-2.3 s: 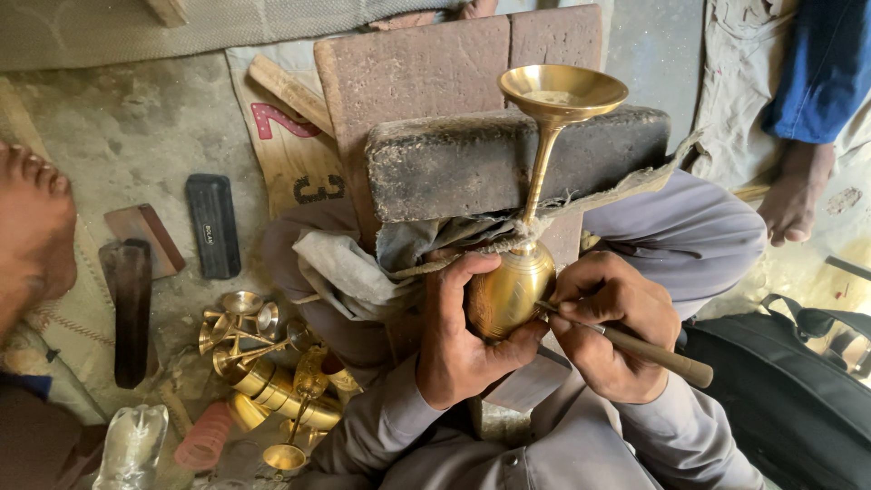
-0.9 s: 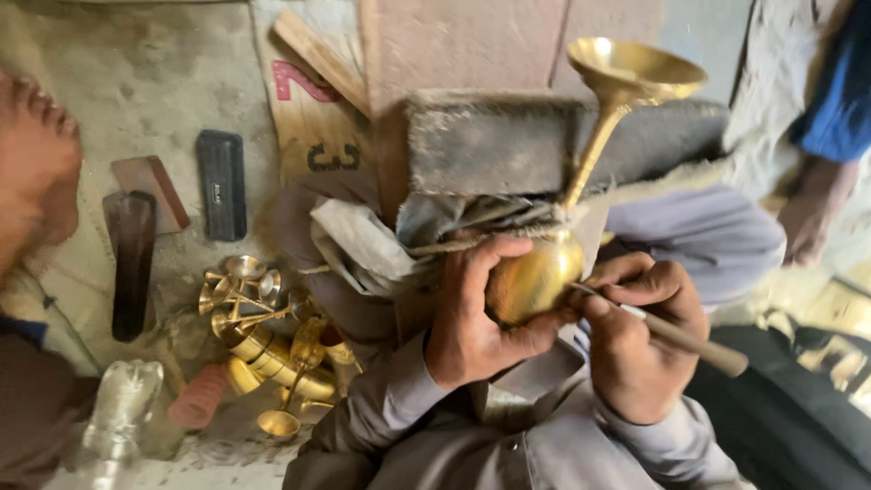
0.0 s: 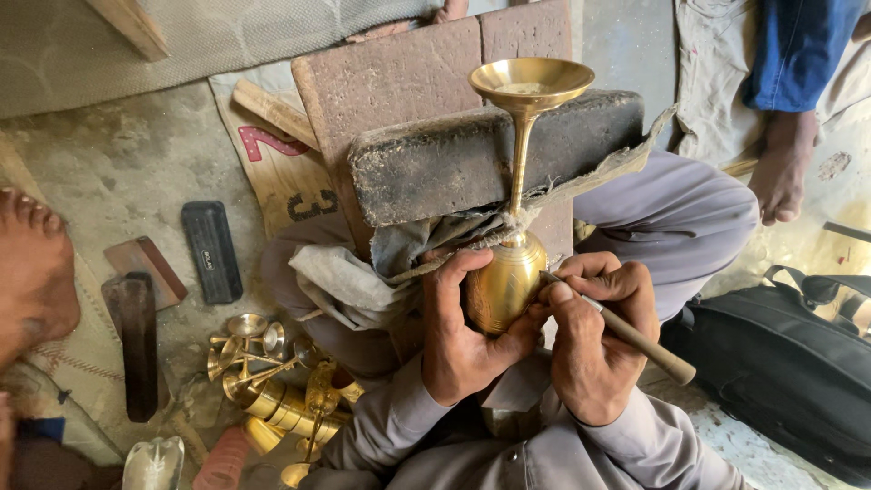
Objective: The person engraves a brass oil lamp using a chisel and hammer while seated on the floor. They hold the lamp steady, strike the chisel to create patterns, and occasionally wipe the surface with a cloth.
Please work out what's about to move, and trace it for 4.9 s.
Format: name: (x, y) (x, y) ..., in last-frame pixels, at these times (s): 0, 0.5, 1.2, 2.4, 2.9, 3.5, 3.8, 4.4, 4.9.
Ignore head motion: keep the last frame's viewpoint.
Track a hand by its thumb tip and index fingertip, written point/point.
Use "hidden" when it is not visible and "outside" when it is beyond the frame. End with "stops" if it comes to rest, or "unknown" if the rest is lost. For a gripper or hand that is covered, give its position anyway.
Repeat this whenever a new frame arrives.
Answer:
engraving chisel: (622, 331) (612, 345) (612, 339) (601, 279) (587, 280) (613, 302) (614, 315) (613, 277) (604, 270)
left hand: (538, 316)/(480, 254) (538, 312)/(480, 254) (536, 311)/(479, 249) (543, 323)/(458, 252) stops
right hand: (567, 288)/(587, 292) (558, 295)/(575, 296) (555, 301)/(570, 299) (526, 293)/(536, 275) (513, 287)/(528, 278) (538, 288)/(555, 290) (539, 295)/(557, 294) (537, 277)/(546, 269) (534, 286)/(535, 282)

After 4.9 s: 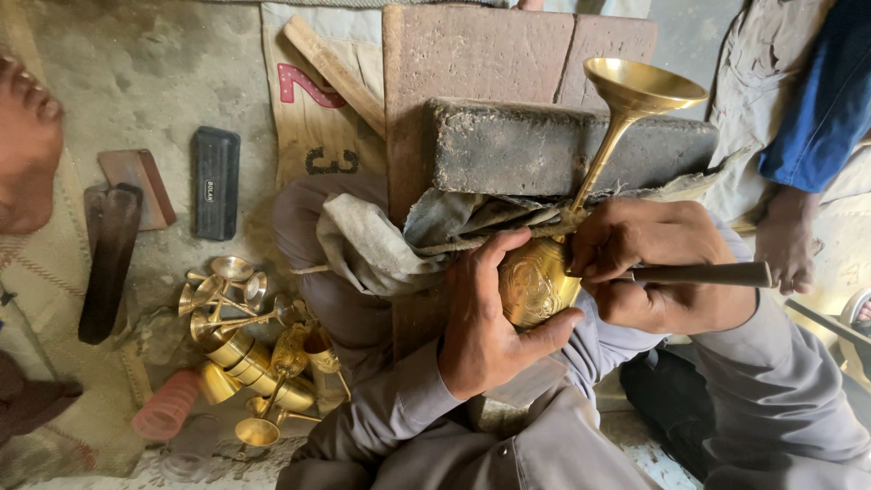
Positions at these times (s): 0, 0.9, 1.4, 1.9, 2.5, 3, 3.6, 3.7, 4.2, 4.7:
engraving chisel: (680, 275) (686, 265) (666, 295) (655, 272) (642, 258) (649, 255) (661, 290) (663, 291) (663, 303) (655, 315)
left hand: (574, 319)/(519, 230) (578, 317)/(520, 227) (558, 321)/(496, 225) (557, 326)/(503, 219) (568, 321)/(505, 245) (569, 316)/(504, 238) (573, 318)/(505, 240) (573, 317)/(506, 240) (568, 317)/(504, 239) (563, 319)/(503, 240)
right hand: (598, 279)/(602, 275) (608, 282)/(627, 287) (622, 298)/(628, 290) (621, 270)/(623, 266) (613, 256)/(614, 246) (619, 254)/(621, 243) (612, 270)/(622, 269) (613, 269)/(624, 269) (606, 277)/(621, 277) (593, 293)/(613, 291)

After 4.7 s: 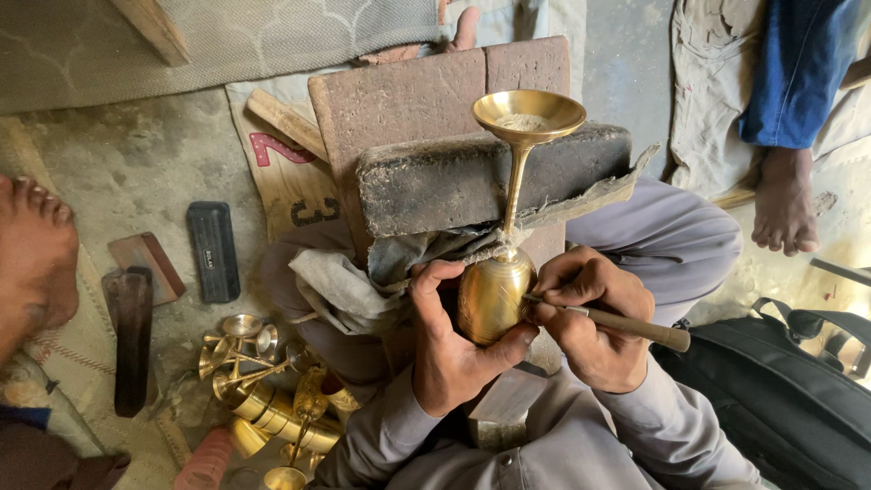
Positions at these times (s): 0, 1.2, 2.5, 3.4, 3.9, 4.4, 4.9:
brass goblet-shaped lamp: (505, 241) (516, 238) (511, 237) (525, 291) (549, 340) stops
engraving chisel: (610, 320) (614, 339) (596, 350) (700, 335) (714, 394) (555, 440) (479, 402)
wooden mallet stick: hidden hidden hidden hidden hidden outside (666, 331)
left hand: (528, 333)/(456, 268) (535, 326)/(467, 271) (534, 323)/(463, 266) (520, 357)/(460, 269) (458, 382)/(440, 345) outside/(588, 479) (421, 384)/(425, 359)
right hand: (549, 306)/(566, 301) (558, 301)/(570, 301) (541, 305)/(558, 309) (665, 315)/(654, 315) (698, 366)/(687, 336) (558, 409)/(562, 391) (637, 295)/(675, 299)

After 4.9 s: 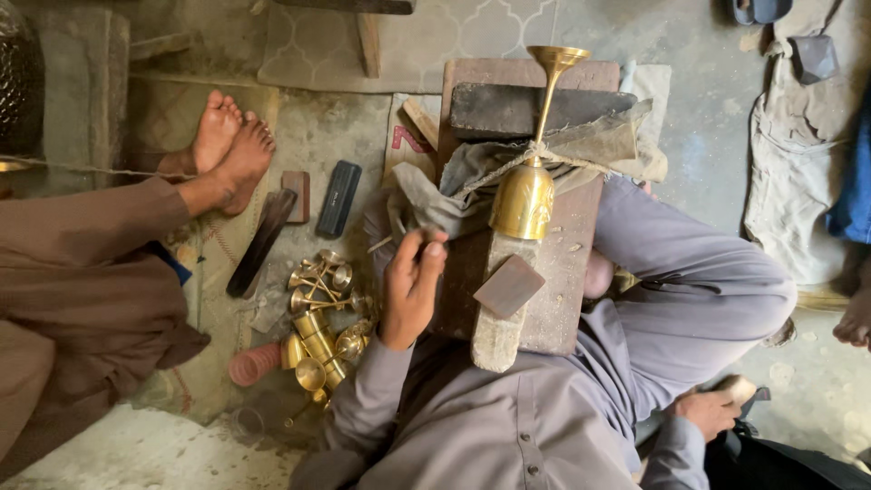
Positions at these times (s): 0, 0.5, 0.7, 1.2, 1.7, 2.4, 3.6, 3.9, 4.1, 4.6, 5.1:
engraving chisel: (477, 286) (421, 226) (416, 216) (471, 178) (486, 186) (465, 185) (537, 179) (529, 178) (518, 177) (489, 176) (462, 174)
wooden mallet stick: (721, 402) (712, 406) (779, 382) (545, 142) (576, 146) (612, 148) (667, 139) (616, 133) (576, 119) (492, 112) (481, 79)
left hand: (436, 245)/(445, 238) (432, 220)/(425, 216) (438, 218)/(418, 192) (491, 208)/(487, 180) (505, 217)/(491, 185) (486, 208)/(476, 180) (536, 203)/(546, 157) (536, 202)/(534, 166) (522, 196)/(512, 165) (495, 189)/(482, 188) (494, 187)/(478, 184)
right hand: (697, 378)/(745, 392) (698, 381)/(762, 397) (731, 376)/(763, 376) (519, 216)/(568, 177) (538, 222)/(547, 185) (566, 215)/(587, 193) (673, 206)/(703, 151) (675, 171)/(678, 118) (671, 144)/(653, 98) (608, 128)/(565, 76) (615, 107)/(571, 58)

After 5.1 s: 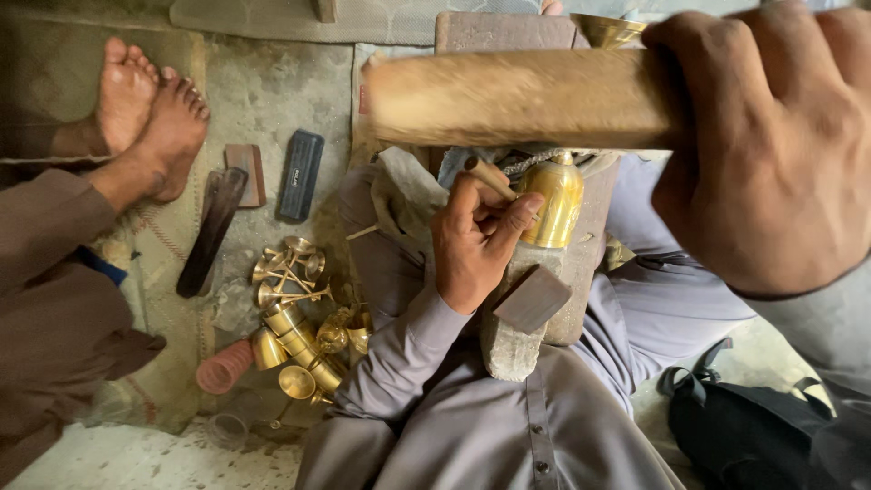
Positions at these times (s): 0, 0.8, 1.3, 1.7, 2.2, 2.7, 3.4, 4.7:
engraving chisel: (493, 181) (538, 188) (564, 172) (553, 173) (617, 205) (590, 201) (504, 178) (614, 331)
wooden mallet stick: (585, 101) (675, 107) (788, 241) (785, 272) (863, 182) (864, 205) (723, 275) hidden
left hand: (534, 200)/(510, 192) (562, 212)/(538, 197) (578, 210)/(563, 176) (577, 208)/(567, 175) (609, 233)/(618, 189) (589, 224)/(594, 187) (513, 187)/(506, 173) (555, 331)/(517, 272)
right hand: (720, 125)/(681, 63) (798, 141)/(770, 86) (718, 286)/(754, 280) (716, 305)/(756, 306) (764, 264)/(845, 216) (786, 287)/(856, 227) (689, 321)/(714, 309) (599, 323)/(597, 303)

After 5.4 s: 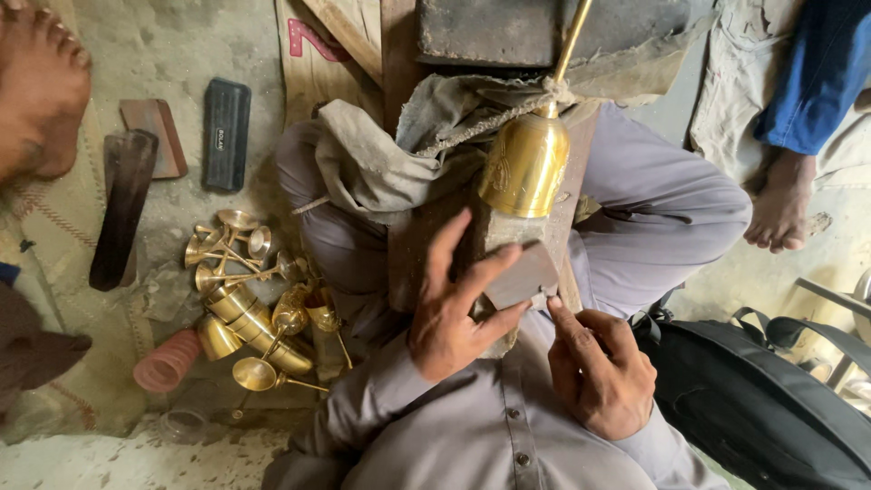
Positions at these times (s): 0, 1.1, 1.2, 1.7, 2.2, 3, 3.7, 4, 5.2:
engraving chisel: (553, 301) (552, 309) (549, 306) (540, 299) (535, 279) (542, 300) (540, 288) (539, 293) (542, 268)
left hand: (525, 306)/(514, 244) (541, 311)/(499, 238) stops
right hand: (563, 331)/(556, 300) (564, 337)/(561, 306) (564, 337)/(559, 306) (557, 317)/(541, 290) (555, 314)/(546, 289) (558, 307)/(547, 291) (552, 300)/(544, 289) (553, 302)/(543, 289) (561, 296)/(550, 284)

